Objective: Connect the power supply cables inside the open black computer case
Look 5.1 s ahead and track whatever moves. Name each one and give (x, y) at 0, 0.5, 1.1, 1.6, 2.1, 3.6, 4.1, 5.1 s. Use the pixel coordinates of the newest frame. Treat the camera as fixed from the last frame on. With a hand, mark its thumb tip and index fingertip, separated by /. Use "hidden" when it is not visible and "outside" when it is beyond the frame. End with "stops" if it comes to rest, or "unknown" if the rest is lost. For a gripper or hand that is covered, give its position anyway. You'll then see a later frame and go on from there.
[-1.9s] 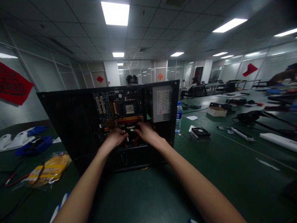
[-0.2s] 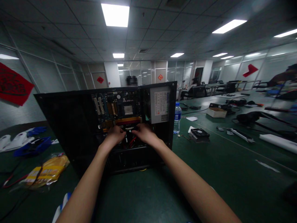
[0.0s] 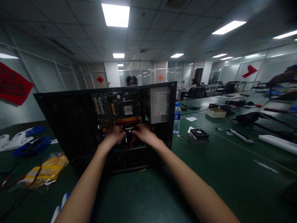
right hand: (132, 132)/(134, 133) (132, 132)/(134, 133) (132, 132)/(134, 133) (132, 132)/(134, 133) (132, 132)/(134, 133) (131, 129)/(129, 129) (129, 126)/(131, 131) (130, 130)/(132, 135)

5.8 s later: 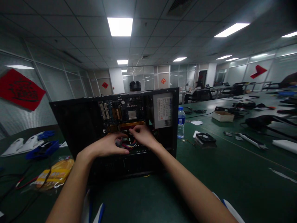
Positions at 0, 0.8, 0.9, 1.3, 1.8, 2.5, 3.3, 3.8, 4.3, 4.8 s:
multicolored power cable bundle with black connector: (129, 141) (130, 122) (133, 121) (141, 122) (138, 125) (135, 121) (139, 126) (135, 122) (130, 129) (135, 139)
left hand: (128, 151)/(130, 138) (126, 125)/(122, 109) (128, 121)/(128, 115) (145, 123)/(144, 120) (135, 119)/(136, 119) (132, 125)/(136, 124) (120, 112)/(125, 112) (133, 123)/(136, 124) (126, 124)/(127, 124) (130, 139)/(129, 143)
right hand: (130, 130)/(132, 136) (125, 123)/(126, 121) (128, 119)/(129, 115) (138, 106)/(137, 113) (139, 109)/(139, 114) (135, 119)/(134, 117) (150, 105)/(148, 105) (133, 119)/(135, 120) (133, 123)/(130, 123) (139, 136)/(141, 136)

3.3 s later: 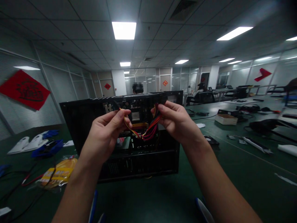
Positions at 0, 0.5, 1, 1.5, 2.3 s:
multicolored power cable bundle with black connector: (145, 127) (141, 123) (134, 129) (137, 140) (137, 140)
left hand: (128, 113)/(131, 113) (139, 123)/(142, 125) (130, 124)/(131, 124) (132, 140)/(132, 144) (133, 138)/(133, 143)
right hand: (156, 107)/(153, 107) (140, 120)/(141, 121) (137, 124)/(134, 124) (141, 137)/(144, 137) (140, 137)/(143, 139)

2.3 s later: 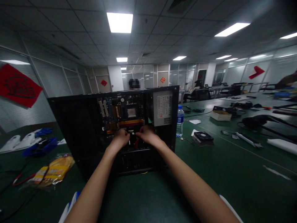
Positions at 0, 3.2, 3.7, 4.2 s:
right hand: (136, 134)/(139, 135) (134, 133)/(132, 133) (135, 132)/(133, 135) unknown

